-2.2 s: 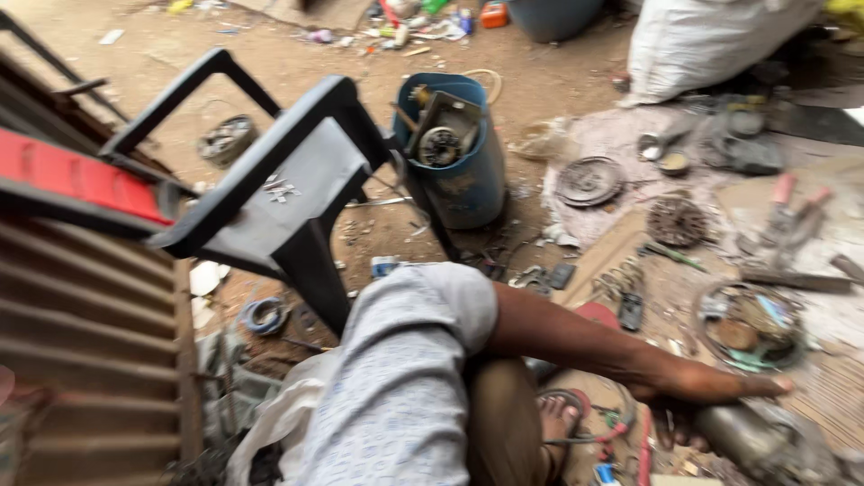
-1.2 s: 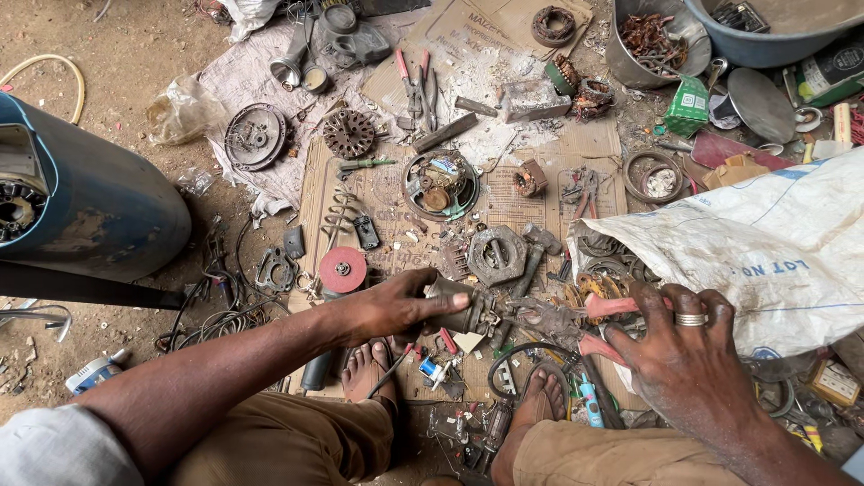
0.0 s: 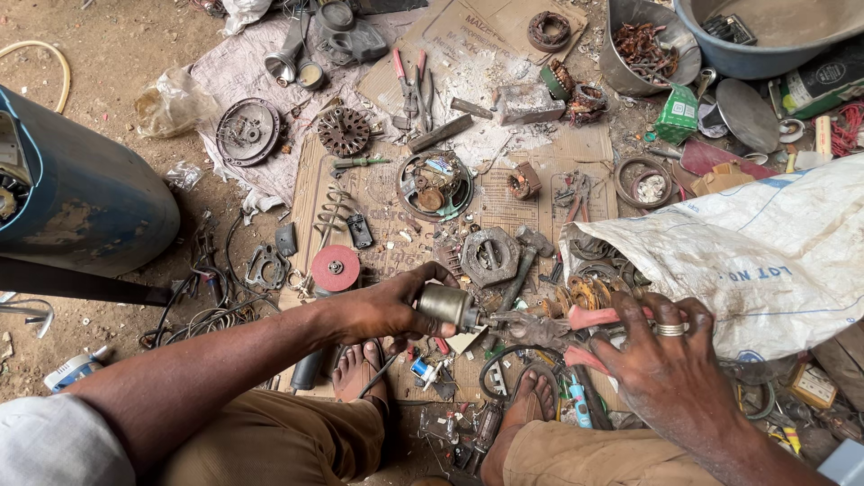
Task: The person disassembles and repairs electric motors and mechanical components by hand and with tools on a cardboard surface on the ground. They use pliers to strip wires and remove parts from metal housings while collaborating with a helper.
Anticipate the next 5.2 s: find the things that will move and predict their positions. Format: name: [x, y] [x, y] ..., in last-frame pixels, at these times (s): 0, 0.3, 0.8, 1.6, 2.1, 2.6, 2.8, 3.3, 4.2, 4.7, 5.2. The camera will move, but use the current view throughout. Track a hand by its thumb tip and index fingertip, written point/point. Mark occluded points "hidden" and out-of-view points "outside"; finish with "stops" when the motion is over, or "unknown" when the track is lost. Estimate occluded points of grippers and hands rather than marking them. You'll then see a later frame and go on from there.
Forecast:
cylindrical metal solenoid housing: [447, 305] [438, 327] [429, 345] [448, 307] [447, 317] [439, 301] [442, 305] [444, 305] [448, 311] [432, 305] [445, 293]
large pliers with faded red handles: [556, 332] [554, 334] [553, 349] [557, 333] [556, 331] [556, 333] [556, 334] [555, 327] [559, 321] [575, 345] [568, 366]
left hand: [444, 335]/[453, 293] [444, 285]/[442, 321] [435, 285]/[428, 327] [450, 332]/[457, 296] [452, 283]/[456, 294] [435, 252]/[439, 294] [441, 263]/[453, 291] [443, 271]/[433, 307] [449, 274]/[440, 319] [431, 273]/[431, 299] [454, 280]/[443, 272]
right hand: [606, 362]/[602, 334] [596, 363]/[601, 332] [579, 374]/[596, 338] [594, 364]/[619, 340] [600, 357]/[620, 337] [586, 361]/[613, 338] [592, 361]/[609, 334] [607, 347]/[628, 331] [626, 343]/[627, 319] [599, 380]/[596, 367] [549, 312]/[528, 296]

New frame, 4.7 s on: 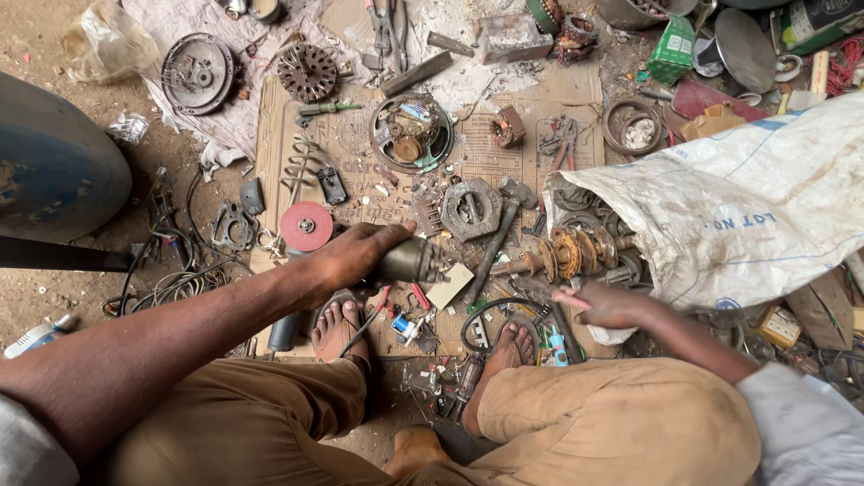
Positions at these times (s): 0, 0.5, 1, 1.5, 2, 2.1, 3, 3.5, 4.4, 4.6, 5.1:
cylindrical metal solenoid housing: [409, 259] [421, 246] [423, 248] [419, 238] [412, 232] [407, 232] [409, 239] [408, 242] [411, 252] [387, 239] [336, 243]
left hand: [406, 226]/[408, 253] [429, 232]/[419, 225] [430, 237]/[420, 223] [418, 224]/[412, 221] [407, 214]/[404, 222] [403, 214]/[406, 219] [415, 238]/[405, 218] [406, 255]/[408, 218] [410, 275]/[417, 225] [394, 255]/[392, 206] [322, 251]/[338, 202]
right hand: [579, 325]/[577, 313] [531, 262]/[509, 247] [476, 268]/[485, 249] [472, 251]/[468, 225] [483, 228]/[479, 211] [481, 229]/[471, 209] [463, 245]/[459, 227] [460, 253]/[454, 226] [456, 272]/[457, 253] [485, 218]/[483, 222] [363, 203]/[342, 224]

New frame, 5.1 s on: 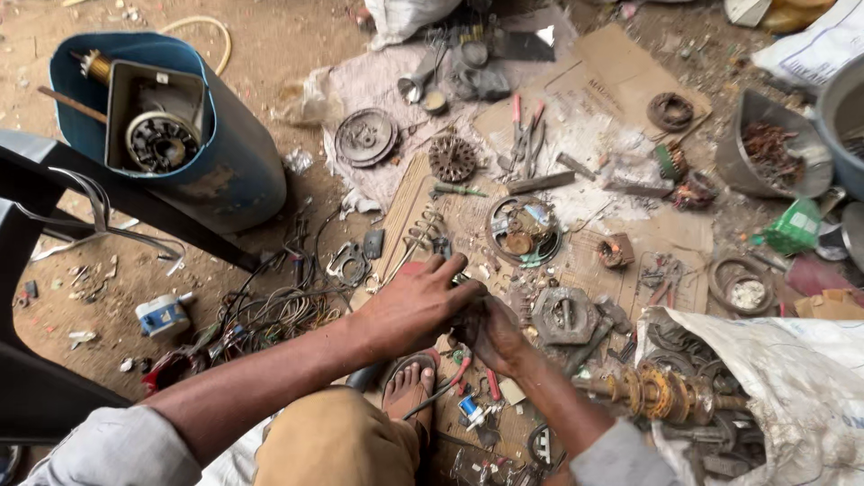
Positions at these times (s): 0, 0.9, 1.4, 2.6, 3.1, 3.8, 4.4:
cylindrical metal solenoid housing: [463, 319] [355, 298] [324, 349] [590, 374] [583, 427] stops
left hand: [446, 321]/[478, 283] [352, 316]/[345, 286] [299, 335]/[313, 329] [570, 404]/[592, 335] [559, 454]/[617, 386] [552, 460]/[604, 394] [548, 454]/[602, 392]
right hand: [483, 286]/[455, 297] [430, 323]/[424, 330] [305, 171]/[301, 177] [622, 376]/[610, 376] [611, 426]/[604, 415] [613, 434]/[610, 425] [612, 435]/[605, 419]

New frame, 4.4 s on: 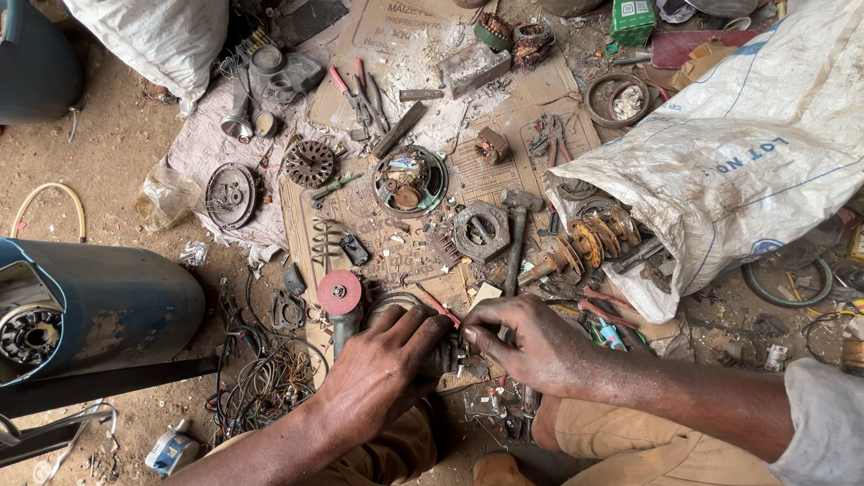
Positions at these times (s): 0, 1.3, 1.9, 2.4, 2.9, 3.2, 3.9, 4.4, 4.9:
left hand: [427, 392]/[439, 313] [422, 388]/[438, 315] [426, 379]/[438, 318] [425, 371]/[437, 315] [424, 370]/[434, 314] [427, 369]/[436, 315] [424, 369]/[435, 317] [420, 371]/[434, 315] [425, 366]/[434, 315]

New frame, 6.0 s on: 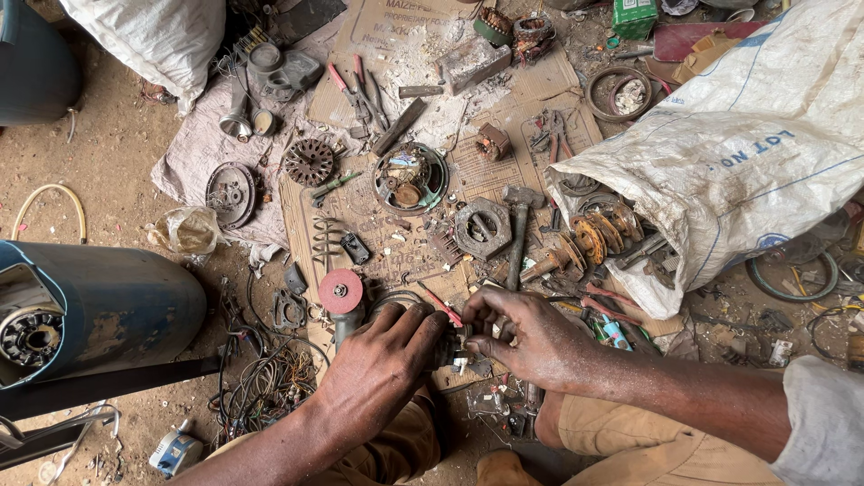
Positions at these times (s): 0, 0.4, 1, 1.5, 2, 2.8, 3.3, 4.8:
cylindrical metal solenoid housing: [441, 348] [441, 349] [441, 347] [440, 346] [441, 347] [437, 336] [444, 359] [391, 268]
left hand: [430, 367]/[437, 314] [430, 369]/[437, 317] [426, 372]/[434, 316] [428, 366]/[434, 311] [430, 364]/[435, 313] [439, 372]/[440, 296] [443, 399]/[451, 315] [402, 313]/[367, 228]
right hand: [467, 348]/[466, 323] [471, 344]/[472, 327] [471, 334]/[464, 323] [467, 342]/[459, 327] [472, 340]/[460, 322] [467, 354]/[456, 313] [482, 376]/[464, 344] [188, 294]/[192, 287]

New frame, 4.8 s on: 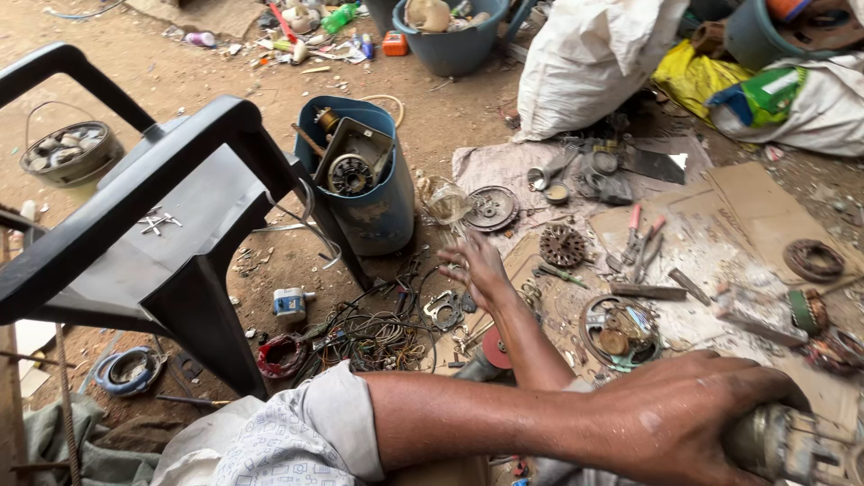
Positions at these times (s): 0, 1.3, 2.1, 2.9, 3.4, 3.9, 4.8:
cylindrical metal solenoid housing: [783, 448] [648, 433] outside outside outside [712, 433] [721, 453]
left hand: outside/[779, 398] [631, 466]/[680, 425] outside outside outside/[720, 485] [713, 473]/[732, 405] outside/[745, 435]
right hand: [462, 242]/[462, 238] [565, 451]/[569, 447] outside outside outside outside outside

